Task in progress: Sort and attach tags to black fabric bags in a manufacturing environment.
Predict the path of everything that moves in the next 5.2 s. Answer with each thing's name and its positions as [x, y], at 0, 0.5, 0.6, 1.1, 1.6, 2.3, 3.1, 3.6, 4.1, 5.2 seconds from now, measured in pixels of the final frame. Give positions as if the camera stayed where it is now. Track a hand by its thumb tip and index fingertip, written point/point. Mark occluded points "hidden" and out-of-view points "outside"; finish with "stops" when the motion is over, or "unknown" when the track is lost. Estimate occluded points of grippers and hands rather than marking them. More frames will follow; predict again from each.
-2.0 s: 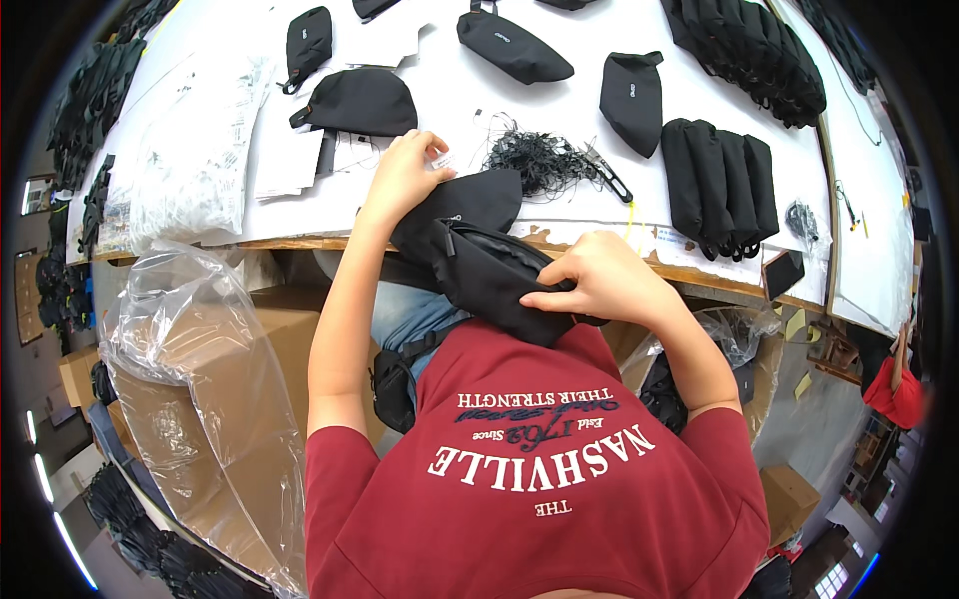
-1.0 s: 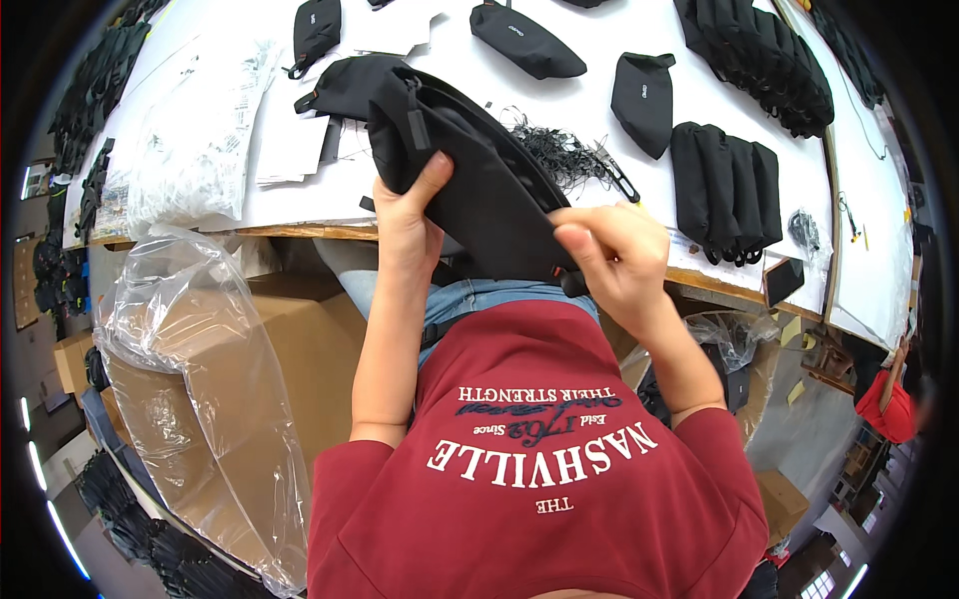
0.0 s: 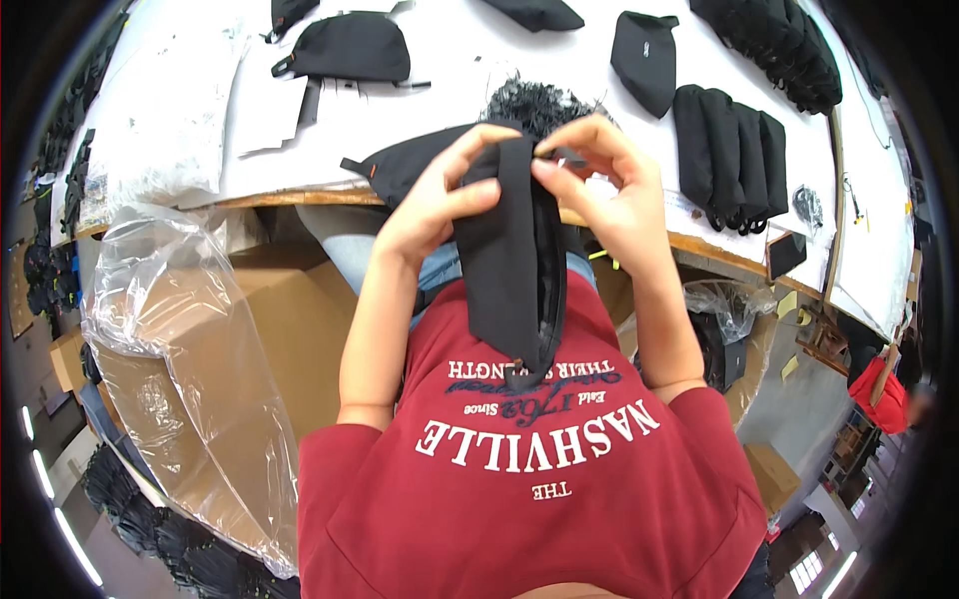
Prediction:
black zippered fabric pouch: [509, 255] [443, 203] [425, 187] [430, 191] [412, 186] [376, 189] [390, 216] [389, 221] [435, 192] [606, 207]
left hand: [508, 195]/[522, 144] [394, 82]/[428, 80] [369, 68]/[400, 67] [398, 66]/[418, 66] [346, 89]/[372, 81] [297, 120]/[313, 92] [354, 102]/[378, 102] [359, 99]/[381, 103] [416, 250]/[379, 126] [430, 203]/[433, 173]
right hand: [539, 168]/[548, 152] [506, 240]/[503, 226] [501, 257]/[497, 243] [493, 251]/[494, 239] [506, 253]/[520, 225] [526, 241]/[518, 218] [490, 248]/[495, 238] [496, 275]/[491, 262] [587, 175]/[559, 161] [641, 239]/[623, 200]

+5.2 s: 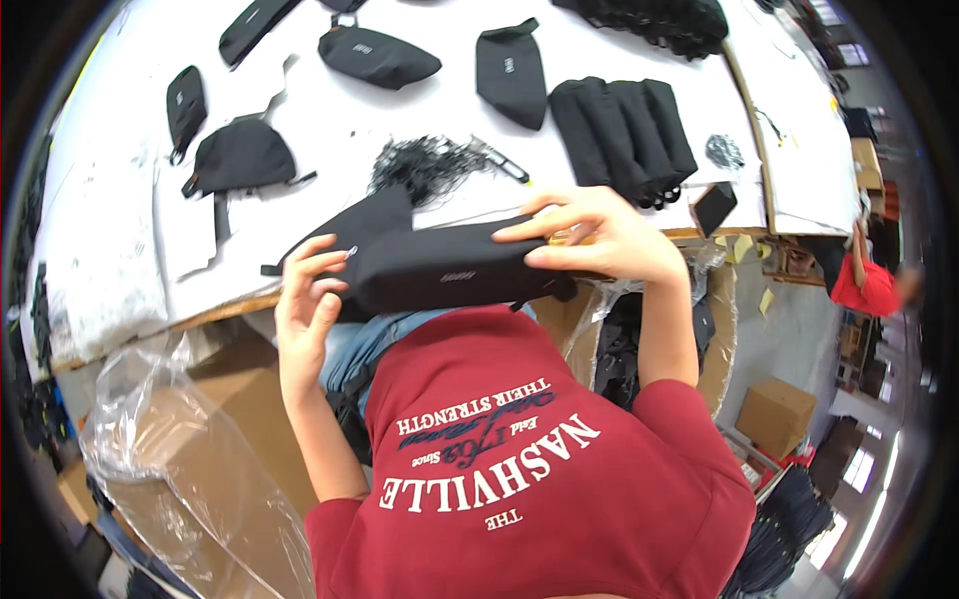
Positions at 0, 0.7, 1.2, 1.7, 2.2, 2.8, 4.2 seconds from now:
black zippered fabric pouch: [457, 270] [689, 139] stops
black paper hang tag: hidden hidden hidden [193, 220] [195, 219] [359, 234] [384, 291]
thin black tag string: hidden hidden hidden [482, 119] [459, 87] [367, 211] [389, 253]
left hand: [342, 288]/[339, 259] [308, 249]/[280, 224] [218, 239]/[201, 232] [181, 249]/[169, 235] [195, 223]/[184, 224] [358, 242]/[336, 200] [391, 290]/[377, 250]
right hand: [542, 263]/[514, 231] [704, 162]/[708, 149] [486, 191]/[488, 182] [484, 112]/[485, 100] [485, 51]/[486, 52] [377, 222]/[388, 213] [396, 256]/[406, 247]

